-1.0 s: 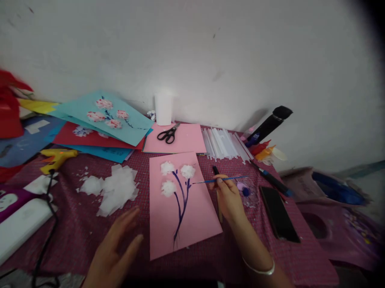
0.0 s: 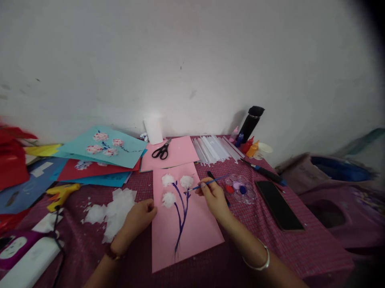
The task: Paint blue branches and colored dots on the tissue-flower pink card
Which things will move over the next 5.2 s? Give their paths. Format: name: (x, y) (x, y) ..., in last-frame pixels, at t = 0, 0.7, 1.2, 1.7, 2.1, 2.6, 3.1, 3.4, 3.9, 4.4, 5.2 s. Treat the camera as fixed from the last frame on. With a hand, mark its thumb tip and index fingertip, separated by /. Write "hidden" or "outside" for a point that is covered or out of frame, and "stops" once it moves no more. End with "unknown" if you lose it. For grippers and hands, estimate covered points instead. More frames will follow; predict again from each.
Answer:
blue paintbrush: (205, 184) (193, 183) (191, 183) (192, 184) (193, 184) (194, 185) (197, 187) (195, 187) (194, 188) (202, 186) (202, 197)
right hand: (201, 183)/(199, 185) (186, 184)/(181, 187) (185, 184)/(181, 187) (186, 186)/(181, 189) (188, 185)/(184, 188) (188, 186)/(185, 191) (191, 188)/(187, 191) (190, 188)/(187, 192) (189, 189)/(186, 194) (195, 187)/(191, 192) (196, 198)/(191, 202)

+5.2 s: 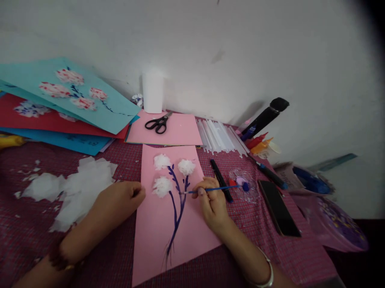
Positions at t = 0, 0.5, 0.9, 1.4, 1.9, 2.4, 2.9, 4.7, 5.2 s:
blue paintbrush: (210, 190) (206, 190) (213, 193) (213, 196) (218, 198) (207, 197) (206, 195) (301, 180) (270, 180)
right hand: (201, 189)/(193, 193) (197, 191)/(192, 196) (203, 194)/(196, 201) (200, 197)/(194, 202) (209, 197)/(202, 208) (195, 196)/(188, 198) (194, 194)/(188, 197) (284, 179)/(278, 183) (271, 181)/(264, 183)

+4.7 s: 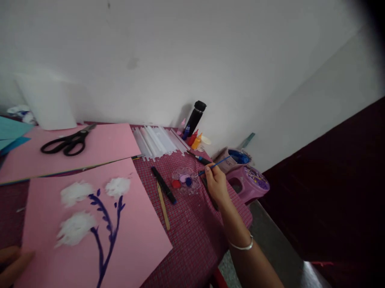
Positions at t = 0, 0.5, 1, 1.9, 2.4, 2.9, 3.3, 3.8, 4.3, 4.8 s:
blue paintbrush: (217, 164) (202, 171) (213, 172) (134, 212) (133, 212) (134, 210) (135, 219) stops
right hand: (207, 167)/(205, 172) (202, 171)/(199, 174) (208, 170)/(205, 172) (122, 217)/(112, 225) (121, 217)/(113, 226) (123, 215)/(115, 225) (123, 223)/(112, 235) (123, 223)/(114, 237) (123, 222)/(111, 232) (120, 225)/(108, 233)

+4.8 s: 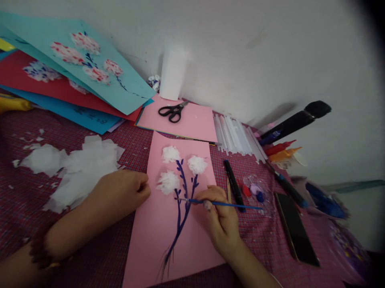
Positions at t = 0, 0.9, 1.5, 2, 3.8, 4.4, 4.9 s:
blue paintbrush: (220, 204) (224, 210) (229, 216) (231, 214) (356, 217) (288, 198) (252, 222)
right hand: (206, 202)/(197, 203) (212, 209)/(201, 214) (216, 213)/(207, 223) (216, 210)/(208, 220) (346, 211)/(328, 208) (293, 199)/(284, 199) (251, 217)/(241, 218)

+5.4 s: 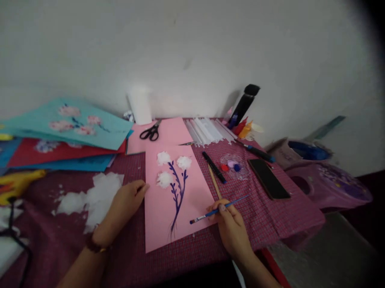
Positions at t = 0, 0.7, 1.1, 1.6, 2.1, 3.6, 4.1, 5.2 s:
blue paintbrush: (219, 210) (220, 208) (259, 190) (229, 157) (219, 164) hidden (222, 180) (229, 212)
pink card with white tissue flowers: (176, 190) (180, 183) (174, 171) (169, 194) (134, 185) (177, 171) (173, 170) (170, 170)
left hand: (150, 185)/(145, 194) (158, 174)/(157, 173) (146, 177)/(146, 186) (129, 203)/(137, 202) (95, 193)/(104, 195) (143, 173)/(144, 169) stops
right hand: (221, 205)/(215, 209) (225, 202)/(216, 204) (259, 185)/(251, 189) (237, 153)/(233, 155) (225, 160)/(223, 159) unknown

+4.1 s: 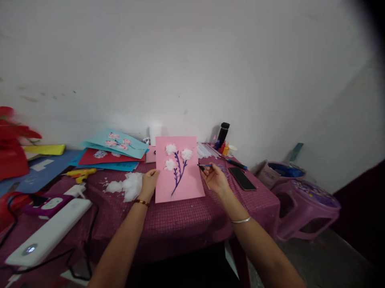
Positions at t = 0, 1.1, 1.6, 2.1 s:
blue paintbrush: (206, 166) (213, 188) stops
right hand: (211, 163)/(211, 165) (215, 187)/(216, 188) stops

